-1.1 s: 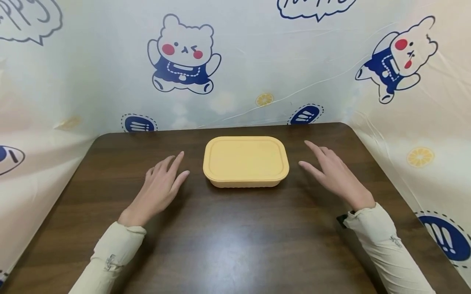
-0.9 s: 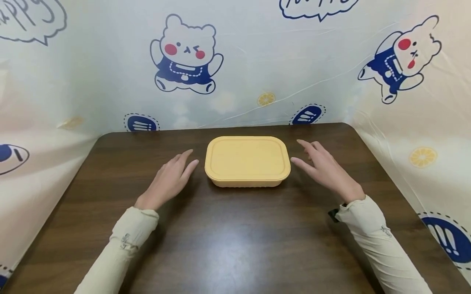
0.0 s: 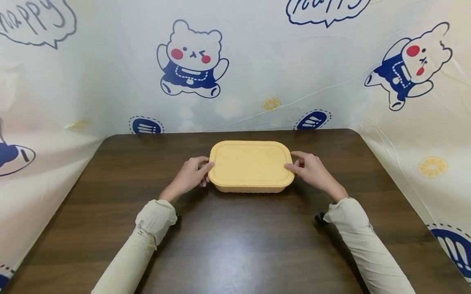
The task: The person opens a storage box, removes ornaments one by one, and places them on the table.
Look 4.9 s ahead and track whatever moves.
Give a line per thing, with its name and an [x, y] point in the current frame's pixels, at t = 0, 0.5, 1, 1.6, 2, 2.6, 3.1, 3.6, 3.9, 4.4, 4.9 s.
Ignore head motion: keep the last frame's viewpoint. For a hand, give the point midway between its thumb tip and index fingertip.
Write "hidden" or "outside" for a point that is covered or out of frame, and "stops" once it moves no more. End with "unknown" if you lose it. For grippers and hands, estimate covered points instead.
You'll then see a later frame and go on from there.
yellow plastic box lid: [251, 163] [250, 162] [250, 160] [250, 157] [253, 156] [253, 185] [253, 215] [252, 223] stops
left hand: [207, 163] [207, 163] [207, 162] [205, 158] [206, 156] [203, 189] [201, 217] [203, 225] [203, 225] [204, 213] [198, 201]
right hand: [281, 160] [279, 159] [279, 157] [281, 153] [286, 154] [290, 181] [292, 214] [289, 222] [288, 224] [288, 219] [288, 193]

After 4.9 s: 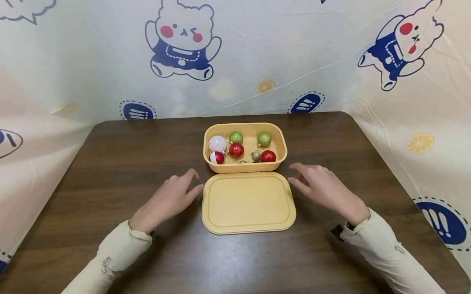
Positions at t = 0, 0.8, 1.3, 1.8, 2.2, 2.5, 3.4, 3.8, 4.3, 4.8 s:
shiny red ball ornament: [269, 158] [269, 158] [268, 156] [268, 155] [270, 151] [274, 146] [292, 129] [298, 128] [301, 133] [301, 142]
left hand: [194, 185] [201, 146] stops
right hand: [283, 175] [260, 151] [255, 156] [256, 154] [258, 150] [263, 144] [285, 126] [292, 124] [295, 130] [295, 138]

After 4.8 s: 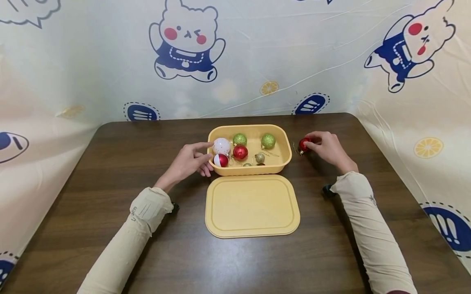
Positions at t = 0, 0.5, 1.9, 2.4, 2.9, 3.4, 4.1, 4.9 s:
right hand: [299, 140] [300, 139] [270, 128] [258, 135] [259, 142] [258, 142] [259, 140] [264, 134]

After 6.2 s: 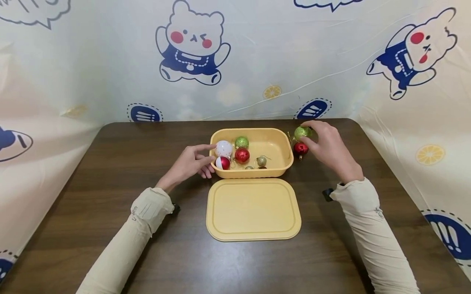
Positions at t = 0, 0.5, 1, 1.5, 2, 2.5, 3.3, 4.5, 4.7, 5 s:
green glitter ball ornament: [302, 134] [317, 139] [318, 149] [316, 152] stops
right hand: [295, 132] [310, 137] [311, 146] [308, 147] [309, 147] [309, 143] [280, 136] [251, 155] [250, 160] [250, 162]

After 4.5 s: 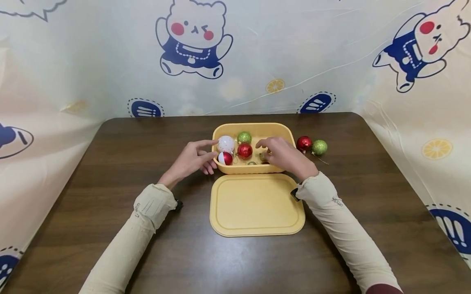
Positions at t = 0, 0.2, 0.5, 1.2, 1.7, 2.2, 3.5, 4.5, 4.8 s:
small gold glitter ball ornament: [264, 157] [262, 156] [261, 158] [262, 157] [267, 151] [269, 147] [309, 140] [336, 138] [336, 143]
right hand: [254, 151] [253, 155] [253, 158] [254, 156] [258, 152] [260, 147] [301, 141] [328, 138] [329, 143]

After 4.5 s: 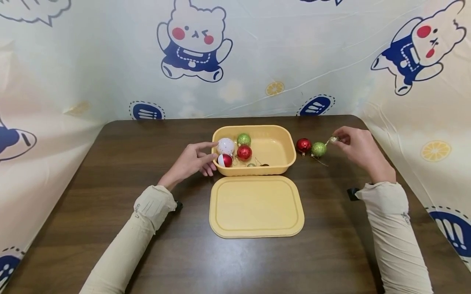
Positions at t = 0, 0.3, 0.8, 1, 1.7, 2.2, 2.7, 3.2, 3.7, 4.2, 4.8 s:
small gold glitter ball ornament: [334, 140] [334, 145] [331, 152] stops
right hand: [327, 140] [328, 145] [323, 150] [322, 151] [323, 151] [323, 145] [313, 142] [291, 142] [269, 147] [261, 162] [255, 162]

